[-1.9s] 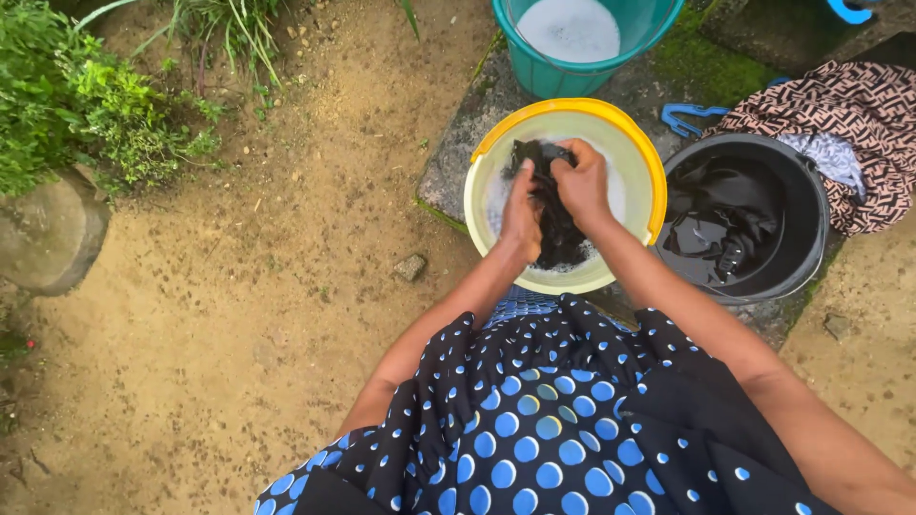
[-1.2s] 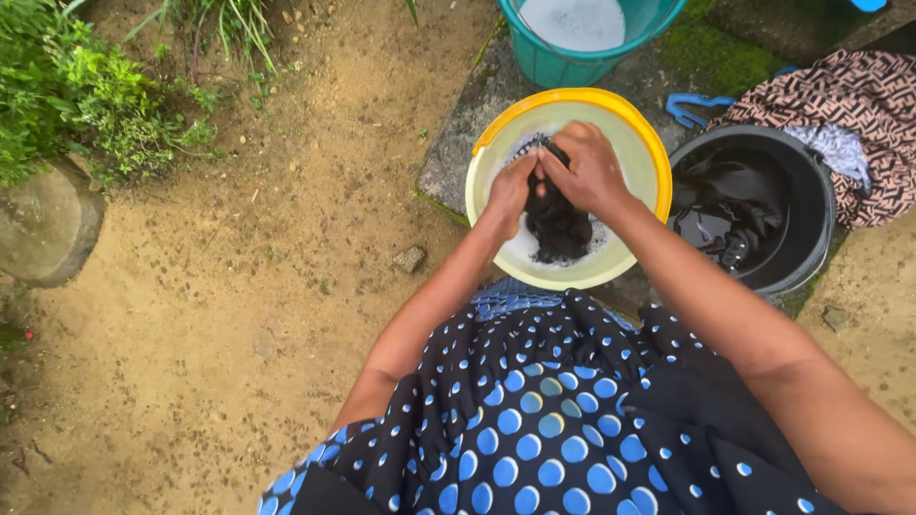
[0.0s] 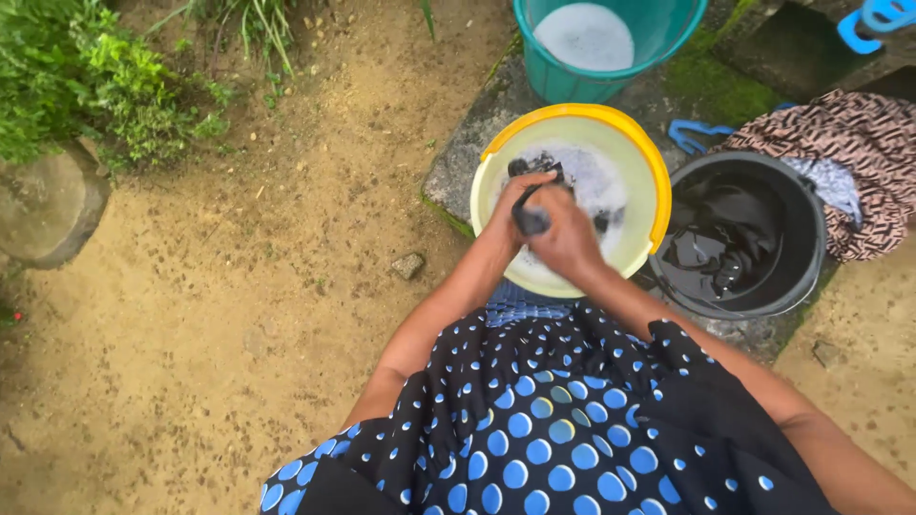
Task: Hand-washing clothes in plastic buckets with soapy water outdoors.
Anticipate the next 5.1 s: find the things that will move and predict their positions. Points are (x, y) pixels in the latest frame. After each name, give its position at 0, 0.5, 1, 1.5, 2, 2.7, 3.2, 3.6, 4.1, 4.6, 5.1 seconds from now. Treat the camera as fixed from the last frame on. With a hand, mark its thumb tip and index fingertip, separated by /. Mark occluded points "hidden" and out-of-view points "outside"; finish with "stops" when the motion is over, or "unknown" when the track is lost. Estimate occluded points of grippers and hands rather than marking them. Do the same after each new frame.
small black garment: (532, 207) (557, 208) (522, 190) (545, 200) (558, 174) (553, 180) (561, 176) (548, 204) (558, 209) (767, 211) (716, 242)
left hand: (541, 162)/(549, 175) (542, 175)/(553, 184) (526, 190)/(505, 183) (533, 187)/(513, 173) (531, 142)/(574, 142) (584, 224)/(594, 190) (593, 222)/(599, 189) (579, 227)/(581, 219) (580, 245)/(580, 232) (571, 202)/(567, 184) (508, 195)/(506, 188)
right hand: (530, 225)/(534, 204) (574, 190)/(570, 172) (515, 247)/(512, 203) (544, 211)/(553, 199) (546, 157)/(562, 126) (536, 196)/(537, 157) (530, 178)/(541, 152) (529, 148)/(533, 163) (549, 173)/(555, 189) (744, 193)/(755, 198) (542, 254)/(542, 227)

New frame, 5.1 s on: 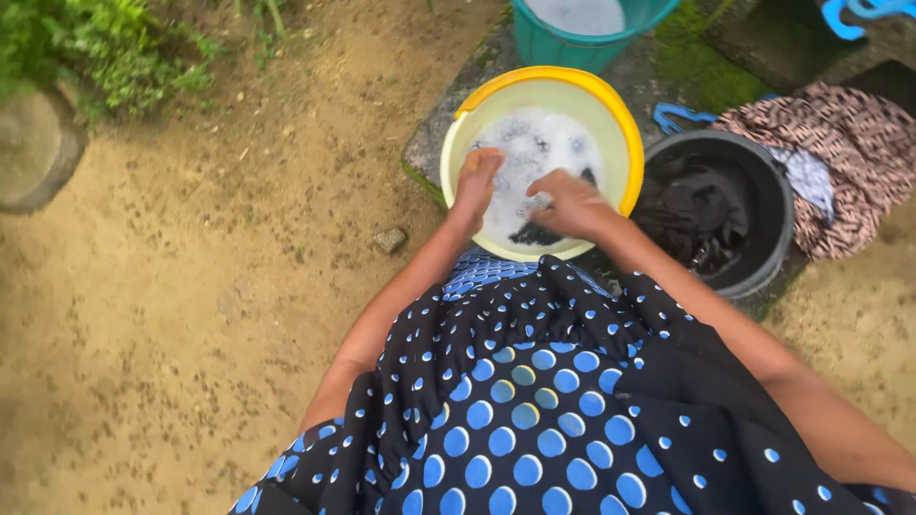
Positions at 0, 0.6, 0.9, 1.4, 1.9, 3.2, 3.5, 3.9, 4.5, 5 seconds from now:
black-and-white checkered garment: hidden (544, 162) (539, 188) (551, 180) (537, 187) (553, 164) (534, 158) (531, 174) (524, 171) (532, 187)
left hand: (498, 157)/(497, 152) (509, 158)/(506, 157) (502, 155)/(512, 168) (511, 150)/(515, 177) (513, 153)/(518, 173) (557, 117)/(581, 136) (522, 96)/(549, 107) (515, 131)/(520, 128) (502, 108)/(532, 109) (518, 136)/(527, 134)
right hand: (529, 215)/(531, 190) (516, 201)/(524, 203) (547, 142)/(547, 152) (571, 119)/(605, 149) (530, 205)/(535, 175) (561, 110)/(544, 118) (506, 146)/(522, 129) (513, 132)/(535, 125) (529, 161)/(520, 137) (532, 116)/(540, 127)

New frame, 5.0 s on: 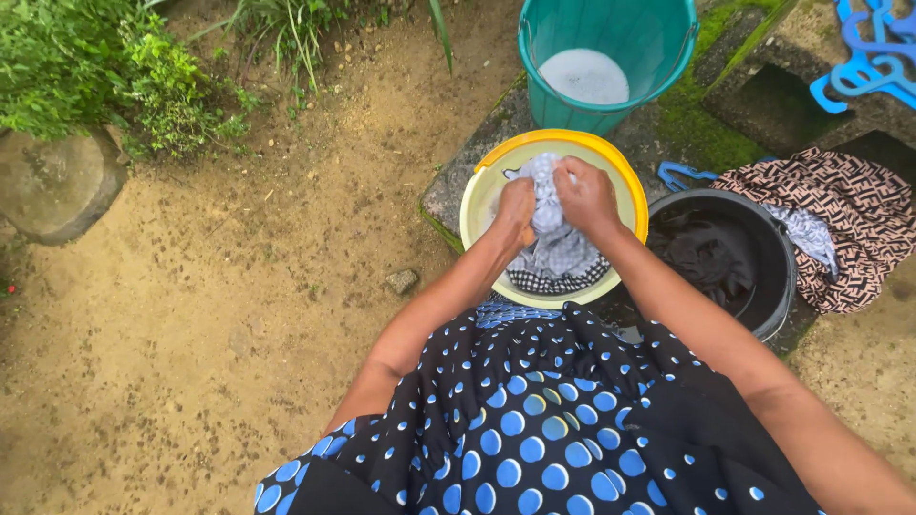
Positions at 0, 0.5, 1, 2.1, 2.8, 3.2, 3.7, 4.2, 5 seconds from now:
black-and-white checkered garment: (550, 229) (556, 206) (547, 227) (599, 181) (541, 217) (566, 212) (577, 212) (613, 210) (546, 231)
left hand: (537, 181)/(546, 180) (529, 142)/(541, 151) (536, 147)/(549, 165) (553, 192)/(546, 182) (516, 158)/(533, 152) (531, 180)/(516, 198) (523, 191)/(517, 191) (593, 219)/(599, 170) (558, 184)/(566, 194)
right hand: (555, 163)/(561, 173) (582, 165)/(573, 144) (543, 177)/(547, 181) (760, 75)/(756, 74) (570, 232)/(572, 189) (642, 178)/(634, 143) (676, 188)/(665, 155) (722, 183)/(710, 156) (551, 232)/(558, 193)

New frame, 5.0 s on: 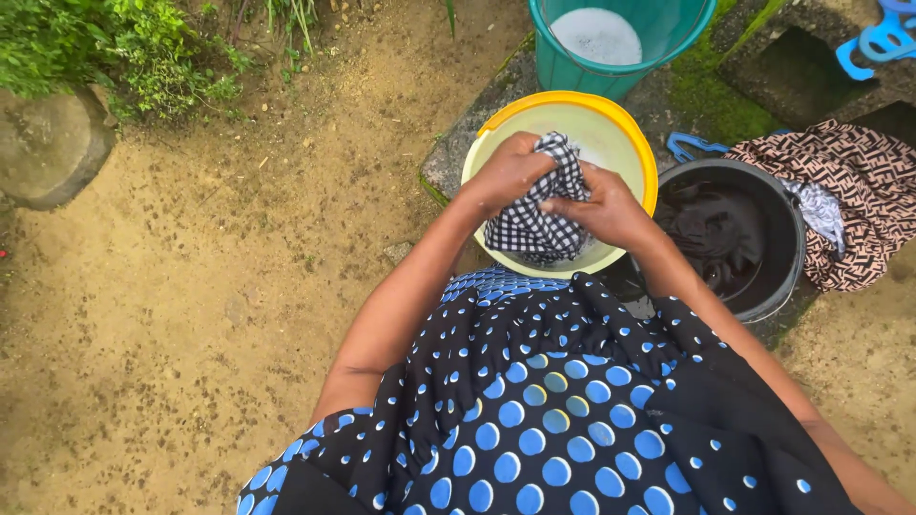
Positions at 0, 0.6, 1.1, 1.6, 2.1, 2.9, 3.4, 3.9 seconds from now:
black-and-white checkered garment: (541, 207) (591, 180) (625, 183) (549, 195) (550, 176) (597, 170) (542, 188) (582, 182)
left hand: (553, 159)/(562, 169) (524, 173)/(519, 140) (542, 209)/(552, 196) (508, 151)/(521, 145) (483, 116)/(504, 107) (528, 126)/(538, 123) (524, 90)/(535, 89) (507, 174)/(516, 152)
right hand: (546, 208)/(553, 168) (671, 118)/(641, 109) (739, 103)/(697, 97) (585, 184)/(594, 165) (605, 138)/(587, 132) (688, 95)/(666, 100) (567, 176)/(580, 178) (673, 96)/(650, 114)

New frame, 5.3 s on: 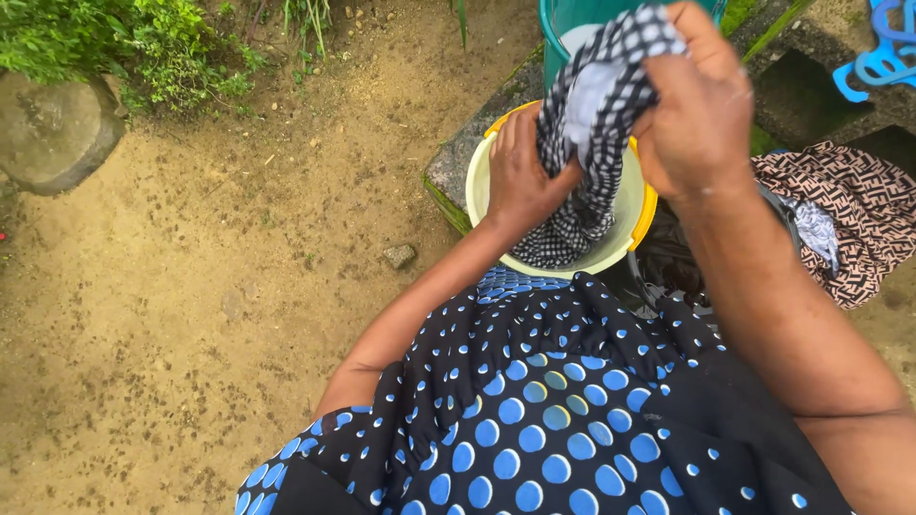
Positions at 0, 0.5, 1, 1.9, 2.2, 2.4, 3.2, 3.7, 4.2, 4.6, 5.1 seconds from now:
black-and-white checkered garment: (587, 150) (613, 129) (613, 142) (550, 203) (548, 203) (550, 205) (559, 186) (558, 168) (553, 188) (558, 221) (541, 191)
left hand: (573, 160)/(544, 108) (500, 166)/(500, 151) (523, 86)/(556, 76) (537, 213)/(545, 201) (543, 189)/(550, 179) (543, 184)/(547, 176) (551, 150)/(547, 141) (549, 155)/(577, 184) (544, 157)/(553, 160) (571, 179)/(576, 186) (555, 158)/(561, 166)

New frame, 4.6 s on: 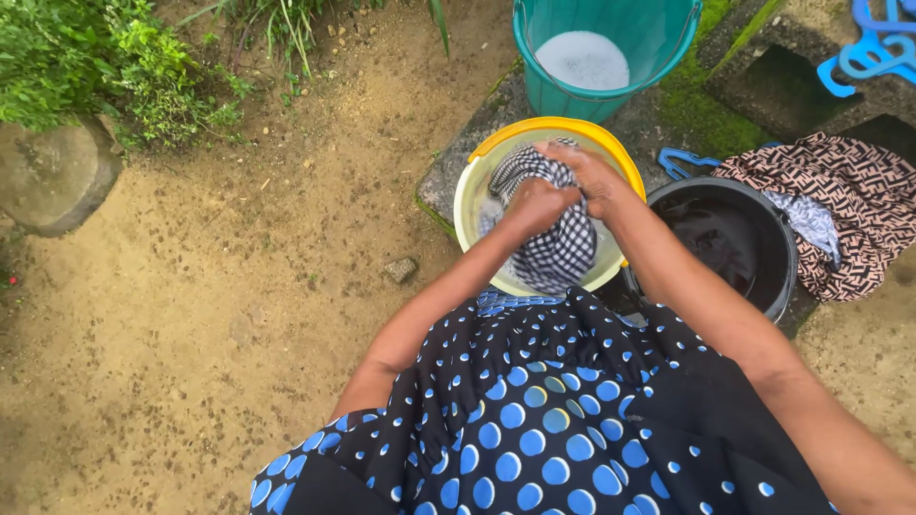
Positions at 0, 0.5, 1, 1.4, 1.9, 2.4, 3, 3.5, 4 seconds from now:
black-and-white checkered garment: (551, 226) (532, 199) (554, 212) (548, 214) (552, 220) (552, 217) (534, 219) (558, 245) (533, 203)
left hand: (561, 184)/(567, 189) (544, 164)/(550, 171) (566, 191)/(572, 198) (545, 153)/(555, 159) (532, 147)/(547, 145) (542, 234)/(548, 228) (536, 270)/(533, 267) (554, 229)/(543, 222) (533, 150)/(543, 156)
right hand: (546, 151)/(550, 146) (518, 235)/(527, 222) (548, 158)/(556, 151) (529, 211)/(521, 198) (543, 149)/(558, 162) (534, 262)/(531, 217) (560, 249)/(547, 258) (546, 229)/(552, 221) (505, 207)/(527, 189)

